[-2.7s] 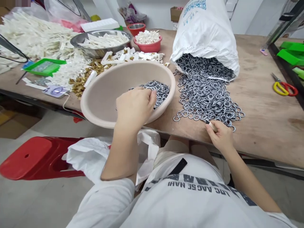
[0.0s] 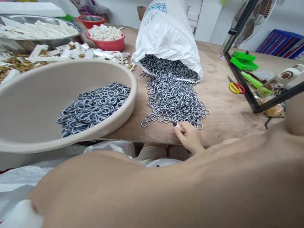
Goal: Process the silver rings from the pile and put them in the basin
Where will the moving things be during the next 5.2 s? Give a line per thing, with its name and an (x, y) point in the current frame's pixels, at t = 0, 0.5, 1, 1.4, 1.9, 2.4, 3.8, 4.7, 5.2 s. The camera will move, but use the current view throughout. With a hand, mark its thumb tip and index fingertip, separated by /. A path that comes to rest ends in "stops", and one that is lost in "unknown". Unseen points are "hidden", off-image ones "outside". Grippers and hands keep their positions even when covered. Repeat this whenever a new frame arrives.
small white-handled blade: hidden (177, 127) (180, 126) (182, 125) (176, 127) (181, 122) (185, 131) (183, 126) (176, 138)
bunch of silver rings: (144, 124) (144, 124) (144, 124) (150, 122) (168, 128) (172, 124) (163, 122) (171, 133) (170, 133)

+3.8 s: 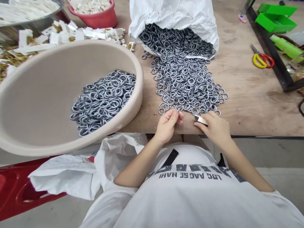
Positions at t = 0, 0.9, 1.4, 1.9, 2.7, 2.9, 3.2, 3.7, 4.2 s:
small white-handled blade: (201, 120) (201, 116) (194, 129) (198, 111) (201, 122) (203, 119) (195, 129) (200, 115) (202, 117)
bunch of silver rings: (178, 113) (190, 125) (188, 125) (174, 120) (188, 126) (191, 128) (187, 126) (180, 123) (178, 122)
left hand: (178, 112)/(182, 118) (193, 130)/(195, 132) (192, 133)/(191, 135) (181, 123)/(181, 126) (194, 134)/(194, 133) (194, 135)/(195, 135) (191, 134)/(191, 135) (184, 132)/(185, 133) (183, 125)/(186, 127)
right hand: (196, 121)/(201, 119) (196, 119)/(196, 120) (193, 131)/(197, 135) (196, 112)/(197, 112) (192, 128)/(192, 125) (196, 123)/(193, 123) (194, 132)/(198, 137) (196, 117)/(199, 116) (203, 118)/(202, 115)

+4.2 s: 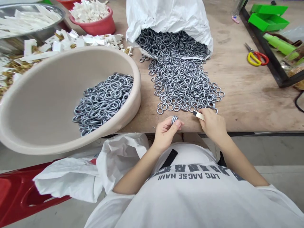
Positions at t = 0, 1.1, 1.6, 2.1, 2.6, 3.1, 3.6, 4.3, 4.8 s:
small white-handled blade: (199, 115) (200, 121) (190, 126) (196, 114) (197, 116) (191, 121) (185, 128) (189, 111) (188, 110)
bunch of silver rings: (174, 120) (186, 122) (183, 121) (180, 123) (172, 117) (179, 122) (181, 123) (175, 126) (160, 119)
left hand: (179, 122)/(183, 125) (192, 129)/(193, 127) (187, 127)/(187, 129) (184, 130)/(185, 130) (180, 124)/(180, 120) (182, 120)/(183, 127) (178, 118)/(181, 128) (180, 127)/(179, 130) (167, 120)/(167, 119)
right hand: (200, 116)/(200, 113) (190, 123)/(188, 121) (191, 130)/(192, 132) (194, 116)/(194, 116) (190, 116)/(192, 121) (185, 125)/(184, 119) (183, 130)/(186, 131) (184, 113)/(187, 110) (179, 110)/(181, 114)

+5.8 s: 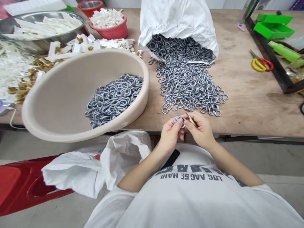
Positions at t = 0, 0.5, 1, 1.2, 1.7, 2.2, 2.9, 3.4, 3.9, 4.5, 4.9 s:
small white-handled blade: (191, 119) (196, 117) (187, 127) (186, 128) (193, 127) (193, 125) (203, 116) (204, 114) (205, 117) (203, 117) (202, 118)
bunch of silver rings: (179, 120) (184, 125) (180, 123) (181, 123) (179, 122) (181, 124) hidden hidden hidden hidden hidden
left hand: (182, 119)/(184, 122) (187, 123)/(186, 129) (182, 120)/(181, 127) (183, 123)/(181, 129) (180, 118)/(180, 127) (183, 121)/(183, 128) (116, 90)/(115, 101) (114, 93)/(121, 98) unknown
right hand: (184, 122)/(181, 118) (188, 118)/(188, 124) (184, 131)/(191, 135) (185, 129)/(191, 135) (182, 130)/(186, 119) (184, 127)/(182, 122) (196, 115)/(195, 113) (198, 115)/(198, 118) (198, 115)/(202, 121) (197, 116)/(199, 120) (196, 117)/(203, 125)

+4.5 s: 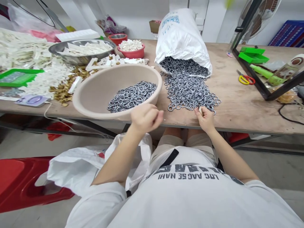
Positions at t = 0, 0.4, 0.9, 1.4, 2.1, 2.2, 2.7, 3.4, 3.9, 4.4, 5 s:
left hand: (159, 111)/(155, 115) (172, 114)/(173, 110) (172, 111)/(172, 112) (170, 109)/(169, 112) (172, 110)/(170, 113) (172, 110)/(170, 113) (171, 109)/(169, 113) (170, 109)/(168, 112) (171, 110)/(169, 113) (171, 109)/(169, 113) (172, 108)/(173, 116)

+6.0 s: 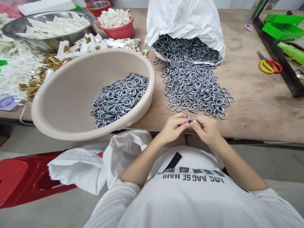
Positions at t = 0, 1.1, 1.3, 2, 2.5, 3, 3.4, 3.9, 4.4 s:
small white-handled blade: (192, 122) (196, 109) (194, 108) (198, 113) (193, 119) (197, 109) (201, 115) (195, 114) (192, 121)
bunch of silver rings: (188, 119) (186, 120) (178, 113) (186, 117) (187, 117) (178, 111) (183, 114) (186, 119) (185, 117)
left hand: (190, 124)/(187, 130) (187, 126)/(189, 129) (184, 118)/(184, 120) (192, 123)/(192, 121) (190, 122)/(190, 121) (182, 113)/(181, 116) (188, 117)/(190, 116) (191, 122)/(189, 126) (189, 120)/(188, 123)
right hand: (191, 123)/(196, 128) (190, 112)/(192, 114) (193, 109)/(194, 110) (192, 115)/(192, 118) (193, 122)/(194, 127) (195, 112)/(197, 108) (193, 115)/(193, 115) (190, 116)/(191, 118) (191, 123)/(192, 127)

